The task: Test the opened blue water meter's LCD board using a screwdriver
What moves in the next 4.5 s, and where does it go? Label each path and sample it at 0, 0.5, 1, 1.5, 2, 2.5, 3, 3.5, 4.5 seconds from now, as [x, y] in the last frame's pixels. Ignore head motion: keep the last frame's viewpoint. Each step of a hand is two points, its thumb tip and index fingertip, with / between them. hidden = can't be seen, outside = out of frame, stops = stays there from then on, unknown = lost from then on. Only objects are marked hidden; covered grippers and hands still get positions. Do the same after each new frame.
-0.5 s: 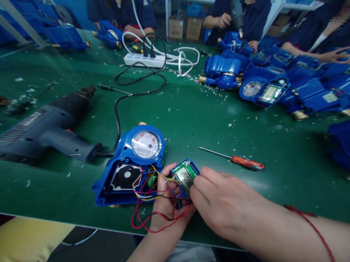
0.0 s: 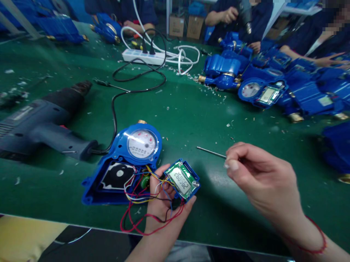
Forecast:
green LCD board in blue holder: [183, 180] [182, 177] [188, 181] [187, 183] [188, 182] [186, 184] [185, 185] [183, 185] [181, 187]
small clear plastic scrap: [227, 165] [221, 161] [216, 157] stops
left hand: [195, 194]/[168, 168] [194, 194]/[165, 158] [198, 202]/[176, 161] [199, 204]/[175, 158] [199, 204]/[177, 160] [202, 210]/[176, 163] [203, 205]/[176, 165] [197, 202]/[175, 166] [202, 206]/[175, 167]
right hand: [220, 169]/[219, 178] [224, 162]/[220, 162] [195, 203]/[191, 161] [195, 200]/[190, 164] [194, 198]/[190, 164] [192, 200]/[190, 165] [202, 197]/[192, 168] [194, 210]/[187, 214] [199, 196]/[201, 209]

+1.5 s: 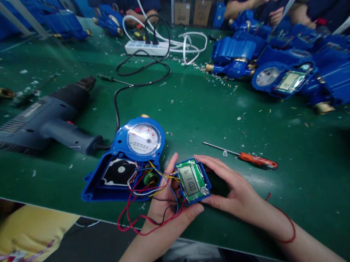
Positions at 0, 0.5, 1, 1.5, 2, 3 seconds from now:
green LCD board in blue holder: [192, 180] [193, 179] [191, 181] [190, 183] [188, 182] [185, 185]
left hand: [205, 204]/[179, 154] [205, 204]/[181, 156] [208, 210]/[180, 158] [210, 204]/[180, 161] stops
right hand: [200, 198]/[196, 160] [200, 197]/[196, 160] [198, 198]/[196, 162] [209, 195]/[198, 165] [199, 210]/[192, 213] [205, 195]/[207, 210]

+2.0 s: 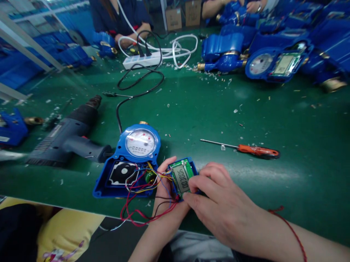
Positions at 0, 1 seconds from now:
right hand: [194, 202]/[189, 206] [200, 187]/[200, 200]

